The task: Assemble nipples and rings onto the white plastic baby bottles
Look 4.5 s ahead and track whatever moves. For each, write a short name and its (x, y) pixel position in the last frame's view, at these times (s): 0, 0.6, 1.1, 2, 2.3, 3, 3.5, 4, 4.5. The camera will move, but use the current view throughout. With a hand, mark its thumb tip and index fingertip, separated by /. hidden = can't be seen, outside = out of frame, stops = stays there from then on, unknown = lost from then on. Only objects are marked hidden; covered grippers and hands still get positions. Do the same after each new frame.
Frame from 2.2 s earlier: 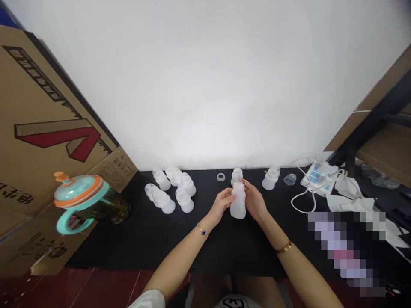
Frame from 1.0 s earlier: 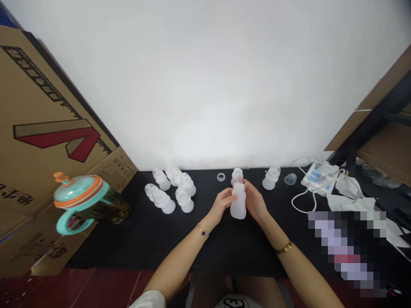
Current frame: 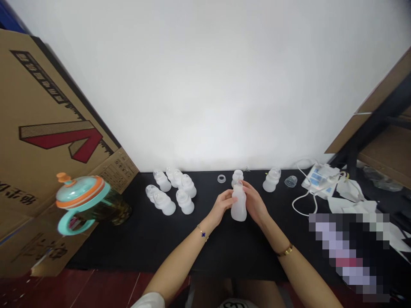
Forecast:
white plastic baby bottle: (239, 204) (238, 205) (237, 204) (236, 204) (236, 204) (224, 192) stops
left hand: (238, 198)/(239, 195) (240, 199)/(239, 195) (237, 197)/(239, 194) (239, 199)/(234, 196) (239, 199)/(232, 196) (220, 184)/(224, 184) stops
right hand: (243, 186)/(239, 181) (242, 187)/(240, 181) (243, 186)/(239, 181) (242, 188)/(249, 189) (241, 188)/(250, 190) (240, 195)/(243, 186) (244, 183)/(241, 184) stops

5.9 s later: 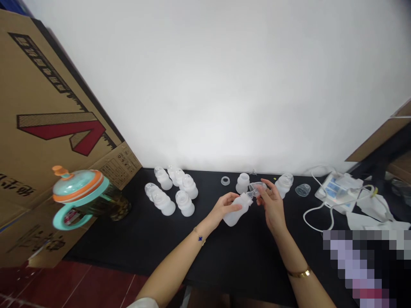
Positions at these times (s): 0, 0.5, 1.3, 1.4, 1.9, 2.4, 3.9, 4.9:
clear dome bottle cap: (256, 189) (254, 191) (252, 191) (252, 191) (250, 191) stops
left hand: (243, 207)/(242, 200) (242, 205)/(243, 200) (241, 203)/(242, 199) (241, 203)/(242, 200) (240, 201)/(241, 198) (239, 200)/(240, 197) stops
right hand: (259, 187)/(261, 180) (256, 188)/(257, 178) (253, 189)/(253, 181) (252, 189)/(252, 181) (251, 190)/(251, 181) (248, 192)/(251, 183) (243, 197)/(249, 179) (244, 198)/(248, 180)

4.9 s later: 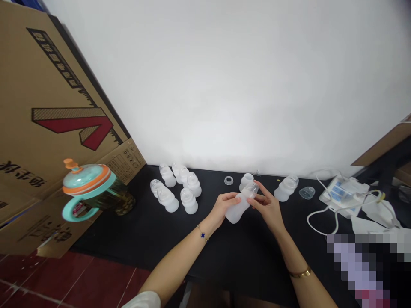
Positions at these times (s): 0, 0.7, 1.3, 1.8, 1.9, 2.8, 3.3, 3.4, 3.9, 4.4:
white plastic baby bottle: (238, 208) (237, 209) (239, 199) (226, 188) (222, 184) (216, 182) stops
clear dome bottle cap: (252, 190) (251, 191) (246, 190) (229, 181) (223, 178) (215, 174) stops
left hand: (241, 198)/(244, 196) (241, 198)/(244, 196) (246, 206)/(242, 189) (231, 191)/(227, 178) (227, 187)/(220, 174) (234, 207)/(234, 216) (233, 212)/(232, 217) (233, 213)/(232, 217) (232, 213)/(230, 215) (231, 211)/(230, 214)
right hand: (248, 198)/(252, 181) (249, 198)/(252, 181) (244, 200)/(249, 183) (241, 200)/(246, 182) (243, 199)/(245, 183) (239, 206)/(245, 215) (240, 206)/(244, 215) (243, 202)/(248, 212) (262, 174)/(261, 177) (257, 174)/(258, 173)

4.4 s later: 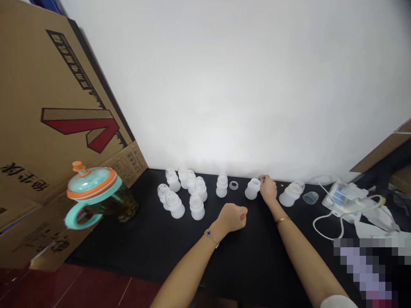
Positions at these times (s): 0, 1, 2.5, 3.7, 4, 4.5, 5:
white screw ring: (234, 185) (234, 186) (242, 198) (243, 198) (245, 200) stops
clear silicone nipple: (262, 178) (256, 196) (254, 196) (253, 201) (250, 202) (248, 202) (246, 203)
left hand: (239, 217)/(238, 219) (237, 198)/(234, 189) (247, 201)/(242, 196) (247, 199)/(242, 192) (251, 205)/(245, 195) (251, 205)/(247, 195) (250, 206)/(249, 196)
right hand: (261, 179)/(262, 178) (259, 199)/(258, 199) (256, 199)/(255, 198) (255, 197)/(250, 199) (251, 199)/(247, 199) (250, 200)/(245, 198) (251, 199)/(245, 203)

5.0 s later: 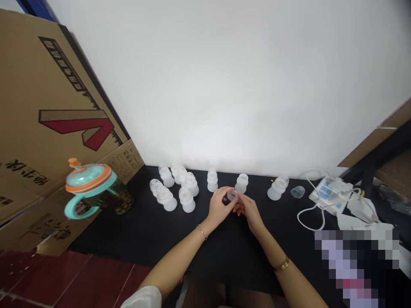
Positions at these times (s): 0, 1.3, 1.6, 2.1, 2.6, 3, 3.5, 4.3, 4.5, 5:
left hand: (236, 199)/(236, 190) (234, 195)/(236, 194) (231, 192)/(233, 192) (234, 194)/(234, 192) (233, 194)/(235, 193) (231, 191)/(232, 192) (230, 189)/(231, 193) (234, 197)/(232, 192) stops
right hand: (237, 192)/(233, 196) (239, 193)/(235, 195) (236, 194)/(235, 192) (235, 196)/(235, 193) (235, 195)/(234, 192) (237, 193)/(234, 191) (233, 200)/(233, 195) stops

